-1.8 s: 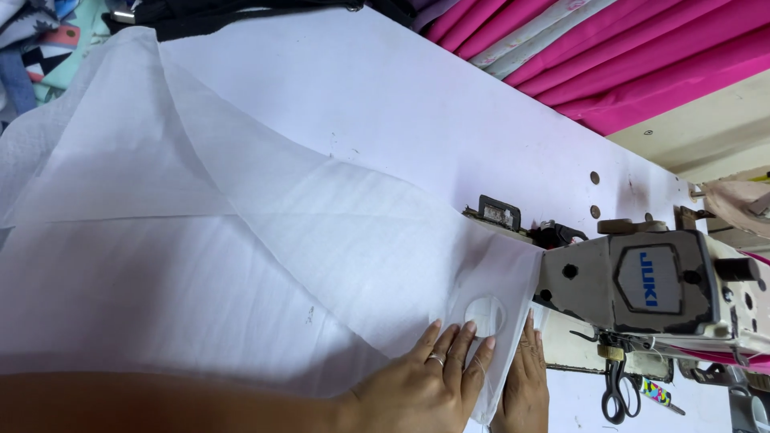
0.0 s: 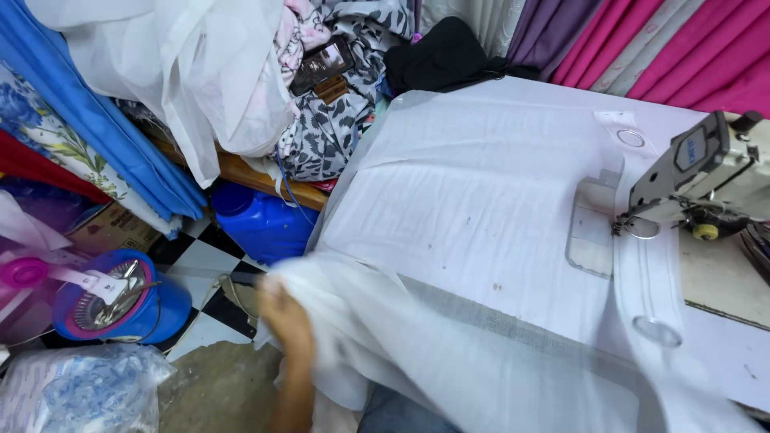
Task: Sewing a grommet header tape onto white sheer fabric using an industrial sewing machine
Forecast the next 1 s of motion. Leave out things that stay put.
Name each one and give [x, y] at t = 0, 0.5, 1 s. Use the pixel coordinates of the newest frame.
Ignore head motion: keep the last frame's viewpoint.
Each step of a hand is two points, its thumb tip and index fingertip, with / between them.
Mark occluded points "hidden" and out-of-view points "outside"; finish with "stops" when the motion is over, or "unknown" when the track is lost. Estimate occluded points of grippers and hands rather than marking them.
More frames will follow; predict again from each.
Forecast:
white sheer curtain fabric with grommet tape: [493, 277] [472, 280] [484, 270]
left hand: [281, 286]/[269, 276] [223, 192]/[228, 173] [400, 241]/[380, 204]

